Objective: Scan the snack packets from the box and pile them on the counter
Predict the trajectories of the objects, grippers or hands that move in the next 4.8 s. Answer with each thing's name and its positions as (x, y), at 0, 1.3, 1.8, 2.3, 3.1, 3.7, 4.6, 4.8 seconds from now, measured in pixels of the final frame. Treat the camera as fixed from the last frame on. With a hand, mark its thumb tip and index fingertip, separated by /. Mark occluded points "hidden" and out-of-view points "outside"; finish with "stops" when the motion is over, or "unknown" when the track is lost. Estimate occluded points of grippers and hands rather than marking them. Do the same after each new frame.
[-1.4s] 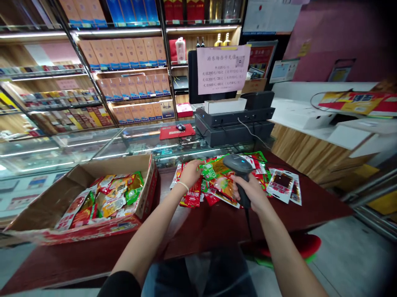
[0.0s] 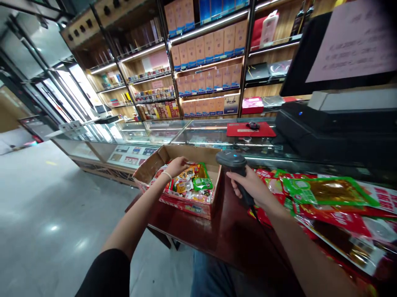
black barcode scanner: (234, 167) (250, 182) (395, 260) outside (254, 179) (225, 157) (243, 152) (251, 155)
small yellow and white snack packet: (187, 172) (207, 154) (279, 211) (329, 243) hidden hidden hidden hidden
large green snack packet: (201, 177) (201, 177) (201, 177) (201, 177) (201, 177) (204, 176) (200, 152) (196, 151)
left hand: (189, 167)/(188, 163) (201, 154)/(198, 156) (274, 214)/(269, 212) (287, 248)/(315, 245) (196, 170)/(198, 167) (201, 192)/(205, 177) (195, 151)/(194, 151) (191, 147)/(191, 146)
right hand: (227, 172)/(234, 172) (243, 189)/(248, 185) (375, 265)/(383, 265) outside (244, 188)/(250, 186) (219, 163)/(223, 162) (235, 159)/(238, 159) (242, 162)/(245, 161)

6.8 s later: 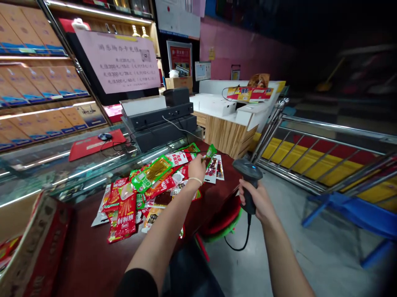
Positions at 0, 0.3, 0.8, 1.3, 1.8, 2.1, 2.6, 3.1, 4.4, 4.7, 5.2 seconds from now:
black barcode scanner: (249, 177) (254, 176) (224, 170) (93, 190) outside outside outside outside (146, 192) (103, 201) outside
large green snack packet: (210, 154) (218, 163) (210, 169) stops
small yellow and white snack packet: hidden hidden hidden hidden hidden outside outside outside (140, 220) stops
left hand: (204, 161)/(205, 160) (215, 172)/(215, 166) (187, 165)/(189, 160) outside/(12, 214) outside outside outside outside (125, 231)/(136, 213) (22, 242)/(41, 226) outside
right hand: (240, 179)/(245, 183) (245, 178)/(249, 182) (215, 175)/(222, 177) (74, 207)/(96, 202) outside outside outside/(3, 229) outside (136, 205)/(150, 202) (86, 220)/(110, 212) outside

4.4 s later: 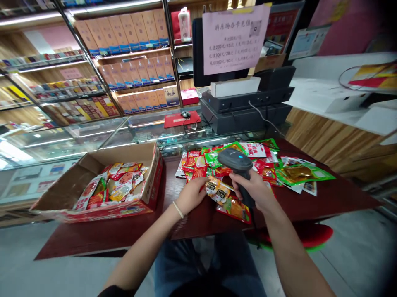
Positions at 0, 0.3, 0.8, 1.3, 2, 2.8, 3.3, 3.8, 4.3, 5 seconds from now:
black barcode scanner: (238, 167) (209, 159) (147, 152) (156, 147) (167, 143) (230, 159) (234, 166) (235, 172) (231, 180) (345, 191)
small pink and white snack packet: (125, 184) (125, 184) (125, 184) (137, 181) (107, 143) (154, 156) (176, 159) (188, 159) (189, 158) (284, 171)
left hand: (203, 189)/(211, 180) (164, 165)/(169, 160) (133, 163)/(135, 162) (146, 190)/(153, 180) (129, 151)/(134, 150) (175, 154)/(176, 158) (188, 159)/(187, 158) (189, 160)/(189, 159) (190, 159)/(191, 156) (272, 174)/(275, 174)
right hand: (229, 173)/(237, 177) (199, 168)/(209, 170) (138, 161)/(147, 159) (148, 153)/(157, 153) (158, 150)/(166, 150) (220, 168)/(226, 168) (225, 174)/(232, 177) (226, 178)/(234, 182) (224, 187)/(232, 189) (330, 190)/(334, 198)

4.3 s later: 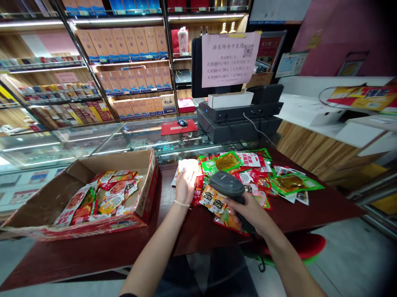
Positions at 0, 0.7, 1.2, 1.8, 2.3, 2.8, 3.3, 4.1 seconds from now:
black barcode scanner: (230, 191) (337, 203) (355, 208) (232, 171) (146, 162) (145, 159) (150, 164) (201, 185)
small pink and white snack packet: (188, 168) (276, 183) (296, 202) (284, 207) stops
small yellow and white snack packet: hidden hidden hidden hidden (107, 202) (113, 196) (106, 172) (155, 161)
left hand: (187, 168)/(188, 165) (268, 184)/(271, 185) (279, 205)/(294, 204) (188, 168)/(189, 163) (109, 179)/(110, 176) (114, 208)/(118, 196) (108, 170)/(101, 175) (156, 162)/(157, 158)
right hand: (223, 199)/(230, 200) (323, 201)/(327, 209) (339, 205)/(344, 216) (222, 180)/(230, 183) (136, 171)/(146, 169) (135, 168)/(145, 167) (142, 172)/(152, 172) (193, 195)/(200, 193)

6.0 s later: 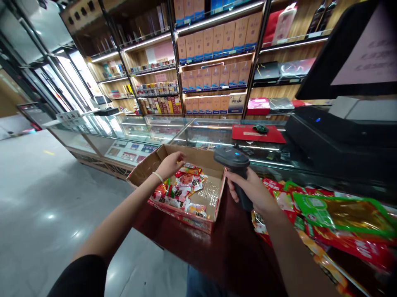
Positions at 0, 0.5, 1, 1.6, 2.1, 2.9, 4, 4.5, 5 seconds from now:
black barcode scanner: (234, 166) (243, 160) (251, 164) (376, 236) outside outside (239, 169) (227, 160) (238, 157)
red and orange snack packet: (193, 169) (196, 169) (202, 171) (257, 182) (300, 210) (294, 204) hidden hidden hidden
left hand: (185, 163)/(186, 159) (197, 179)/(196, 169) (201, 175)/(199, 172) (261, 186)/(251, 176) (304, 224)/(290, 207) (302, 230)/(296, 209) (180, 167)/(183, 164) (185, 184)/(186, 183) (197, 215)/(204, 205)
right hand: (226, 172)/(232, 175) (234, 165)/(238, 171) (243, 171)/(247, 174) (352, 244)/(349, 246) outside outside (227, 177)/(229, 177) (219, 166)/(221, 169) (228, 162)/(231, 165)

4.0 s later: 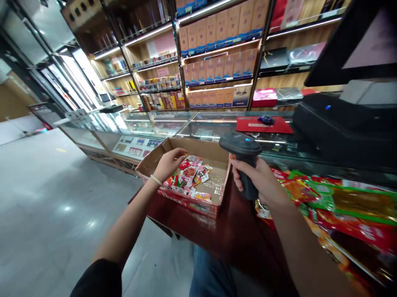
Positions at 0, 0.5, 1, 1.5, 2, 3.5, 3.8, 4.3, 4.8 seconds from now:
black barcode scanner: (243, 154) (232, 148) (242, 145) (255, 145) (309, 176) (339, 247) (344, 242) (362, 241) (327, 193)
small yellow and white snack packet: (203, 196) (203, 196) (211, 199) (206, 164) (211, 154) (263, 181) (259, 181) (279, 196) (285, 202)
left hand: (186, 157)/(188, 154) (191, 173)/(191, 173) (202, 202)/(209, 194) (205, 168)/(202, 168) (209, 151)/(212, 152) (259, 185)/(252, 186) (257, 184)/(252, 186) (269, 200)/(272, 193) (252, 175)/(251, 168)
right hand: (231, 161)/(234, 162) (223, 154)/(226, 157) (233, 149)/(235, 153) (245, 151)/(246, 153) (293, 182)/(294, 191) (323, 251)/(331, 259) (332, 249)/(333, 246) (343, 246)/(346, 246) (305, 199)/(312, 211)

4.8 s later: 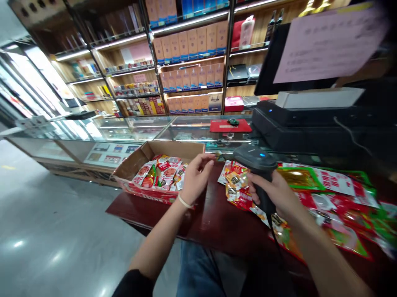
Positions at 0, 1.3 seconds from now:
black barcode scanner: (257, 167) (200, 143)
long red and white snack packet: (143, 172) (152, 162)
left hand: (213, 163)/(212, 158) (150, 169)/(151, 164)
right hand: (245, 173)/(252, 182) (192, 150)/(197, 152)

